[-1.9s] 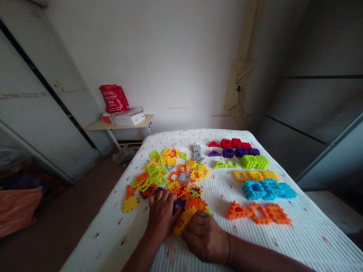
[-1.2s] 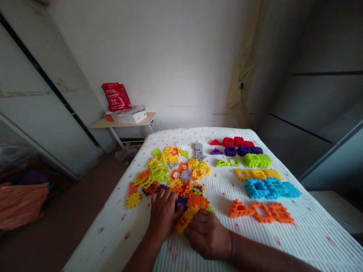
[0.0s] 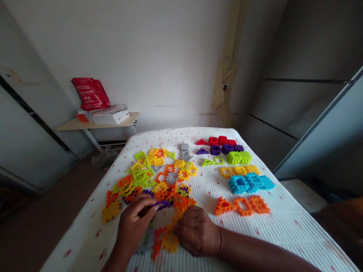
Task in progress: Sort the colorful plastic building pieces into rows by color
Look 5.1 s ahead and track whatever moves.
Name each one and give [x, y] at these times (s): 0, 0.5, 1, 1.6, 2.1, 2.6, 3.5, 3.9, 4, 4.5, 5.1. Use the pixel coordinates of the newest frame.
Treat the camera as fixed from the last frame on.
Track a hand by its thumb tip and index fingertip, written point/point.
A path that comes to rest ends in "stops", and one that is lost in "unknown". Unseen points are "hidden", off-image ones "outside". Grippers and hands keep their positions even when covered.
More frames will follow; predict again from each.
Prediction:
purple square window piece: [163, 204] [181, 192] [190, 193] [230, 140] hidden hidden hidden hidden hidden hidden hidden
left hand: [153, 206]/[155, 206] [169, 191]/[175, 190] [179, 191]/[185, 192] [169, 189]/[174, 186] [169, 188]/[173, 185] [169, 189]/[174, 186] [153, 189]/[159, 187] [166, 208]/[169, 202] [168, 209]/[169, 202] [168, 204]/[170, 203] [166, 201]/[168, 201]
right hand: [179, 238]/[173, 236] [188, 205]/[187, 184] [194, 205]/[186, 184] [231, 145]/[228, 137] unknown

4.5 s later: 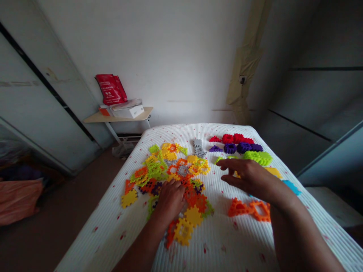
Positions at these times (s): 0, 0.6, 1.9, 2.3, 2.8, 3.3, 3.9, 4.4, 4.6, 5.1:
purple square piece: [182, 193] [183, 191] [193, 176] [261, 138] [258, 142] [255, 146] hidden hidden hidden hidden
left hand: [180, 198]/[182, 197] [179, 194]/[180, 195] [186, 185]/[183, 183] [180, 181]/[177, 179] [181, 182]/[178, 178] [181, 180]/[178, 179] [199, 188]/[203, 183] [189, 186]/[191, 186] [186, 187]/[189, 187] [190, 177]/[189, 177]
right hand: [224, 176]/[216, 166] [221, 176]/[213, 166] [195, 182]/[190, 166] [261, 144]/[256, 132] unknown

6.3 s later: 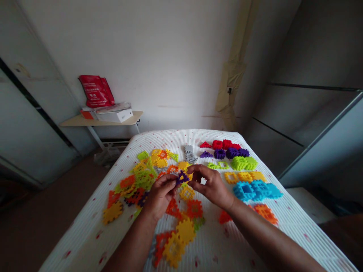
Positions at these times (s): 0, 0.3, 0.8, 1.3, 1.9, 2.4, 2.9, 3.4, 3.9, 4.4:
purple triangle piece: [181, 178] [184, 183] [186, 184] [184, 179] [206, 150] [205, 153] stops
left hand: [177, 183]/[175, 180] [181, 187]/[180, 185] [181, 186]/[180, 186] [177, 182]/[175, 183] [175, 180]/[174, 180] [177, 181]/[174, 180] [176, 181]/[175, 180] [134, 198]/[137, 197] [137, 211]/[147, 201] [138, 209]/[144, 202]
right hand: [189, 183]/[188, 174] [186, 185]/[184, 180] [187, 184]/[185, 183] [191, 181]/[189, 182] [213, 151]/[209, 149] [212, 154]/[209, 152] [211, 154]/[209, 153] [209, 161]/[206, 157] [213, 174]/[211, 167] [193, 205]/[194, 204]

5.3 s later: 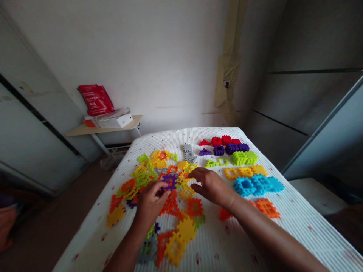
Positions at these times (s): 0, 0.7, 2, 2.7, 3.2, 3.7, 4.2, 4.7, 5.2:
purple square window piece: [169, 182] [184, 181] [242, 144] [238, 146] hidden hidden hidden hidden hidden
purple square frame piece: [133, 202] [133, 202] [133, 202] [133, 202] [133, 202] [133, 202] [132, 204] [141, 198] [158, 189]
left hand: [166, 191]/[167, 187] [181, 189]/[182, 187] [173, 189]/[170, 178] [173, 189]/[169, 180] [147, 183]/[147, 176] [124, 207]/[127, 203] [133, 208]/[136, 204] [138, 201]/[142, 200] [152, 189]/[153, 190]
right hand: [193, 185]/[188, 180] [190, 187]/[183, 177] [240, 147]/[236, 141] [238, 148]/[233, 142] [239, 143]/[233, 135] [229, 161]/[224, 150] [216, 172]/[208, 157] [211, 173]/[204, 159] [194, 187]/[186, 179]

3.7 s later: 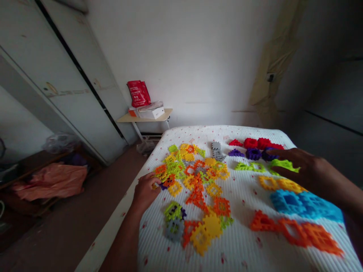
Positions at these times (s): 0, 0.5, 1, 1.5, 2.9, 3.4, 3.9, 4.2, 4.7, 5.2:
purple square frame piece: [163, 185] [164, 186] [173, 182] [189, 179] [254, 149] [254, 150] stops
left hand: [157, 187]/[160, 184] [164, 190]/[166, 187] [170, 185]/[172, 184] [184, 178]/[183, 179] [200, 183]/[197, 182] [199, 183]/[197, 182] [177, 174]/[176, 172] [156, 183]/[159, 182] [166, 188]/[170, 183] [170, 190]/[173, 188]
right hand: [274, 167]/[267, 154] [259, 176]/[250, 158] [253, 176]/[245, 160] [228, 186]/[219, 176] [262, 153]/[255, 142] unknown

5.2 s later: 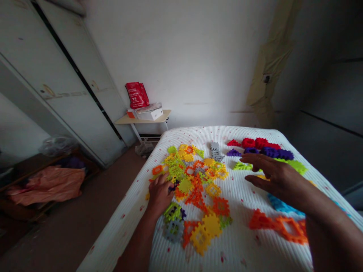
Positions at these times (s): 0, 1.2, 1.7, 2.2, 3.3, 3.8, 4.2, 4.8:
purple square window piece: [172, 186] [193, 174] [207, 181] [243, 152] [276, 148] hidden hidden hidden
left hand: [170, 191]/[173, 188] [188, 180]/[185, 178] [205, 186]/[200, 184] [199, 185]/[196, 181] [198, 185]/[193, 182] [187, 180]/[187, 180] [156, 164]/[158, 161] [177, 163]/[178, 158]
right hand: [248, 176]/[240, 160] [224, 183]/[216, 170] [212, 185]/[206, 176] [250, 160]/[242, 146] [271, 151]/[268, 145] [274, 145]/[271, 137] [261, 164]/[252, 150] [243, 185]/[232, 170]

